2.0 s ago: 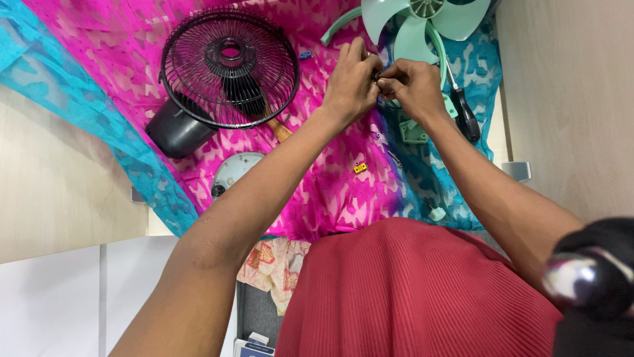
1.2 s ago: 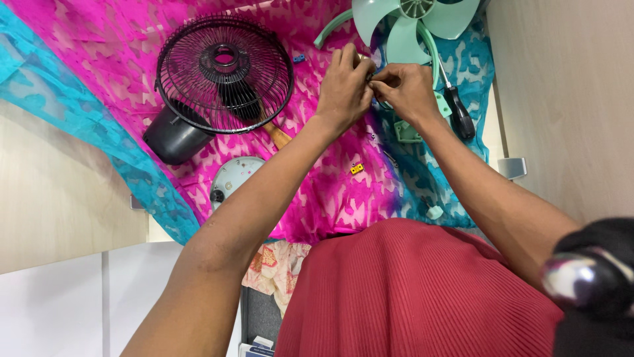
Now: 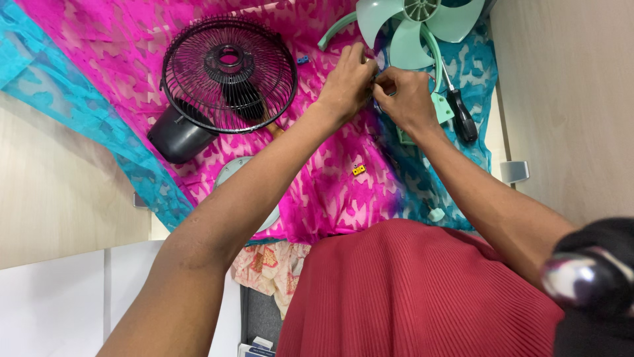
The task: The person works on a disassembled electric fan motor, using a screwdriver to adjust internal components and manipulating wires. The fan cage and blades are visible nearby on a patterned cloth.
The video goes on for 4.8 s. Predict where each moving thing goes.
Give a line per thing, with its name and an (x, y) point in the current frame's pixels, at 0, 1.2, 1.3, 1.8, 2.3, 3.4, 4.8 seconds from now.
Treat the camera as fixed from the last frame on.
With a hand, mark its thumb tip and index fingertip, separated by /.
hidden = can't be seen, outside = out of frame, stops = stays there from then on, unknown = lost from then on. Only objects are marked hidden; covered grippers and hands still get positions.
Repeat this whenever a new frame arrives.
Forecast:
left hand: (367, 84)/(370, 69) (364, 85)/(370, 80) (364, 86)/(370, 81) (369, 87)/(369, 75) (363, 77)/(370, 60) (366, 82)/(370, 54) (366, 86)/(373, 66)
right hand: (376, 86)/(376, 81) (378, 88)/(380, 83) (378, 87)/(381, 84) (379, 89)/(381, 86) (382, 58)/(375, 57) (375, 68)/(378, 72) (414, 58)/(407, 53)

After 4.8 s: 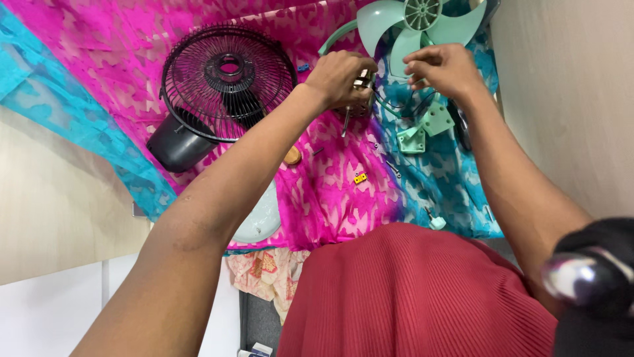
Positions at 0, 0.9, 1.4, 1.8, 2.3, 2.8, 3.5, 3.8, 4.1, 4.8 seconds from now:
metal fan motor: (359, 91) (368, 95) (368, 98) (368, 95) (371, 95) (373, 97) (371, 99) (371, 98) (371, 100) (374, 104)
black-handled screwdriver: (459, 115) (470, 101) (449, 115) (443, 108) (451, 94) (449, 92) (448, 89) (447, 88) (446, 88) (449, 75)
left hand: (365, 90)/(372, 70) (366, 97)/(390, 70) (358, 103)/(385, 73) (360, 98)/(381, 74) (366, 100)/(393, 82) (368, 100)/(391, 85) (369, 101)/(392, 91) (366, 107)/(395, 92) (368, 102)/(389, 93) (373, 107)/(400, 90)
right hand: (412, 62)/(406, 58) (464, 107)/(480, 103) (448, 125)/(450, 103) (445, 118)/(445, 98) (459, 100)/(451, 84) (456, 100)/(449, 83) (460, 97)/(446, 80) (462, 98)/(445, 80) (464, 95)/(445, 80) (472, 48)/(476, 40)

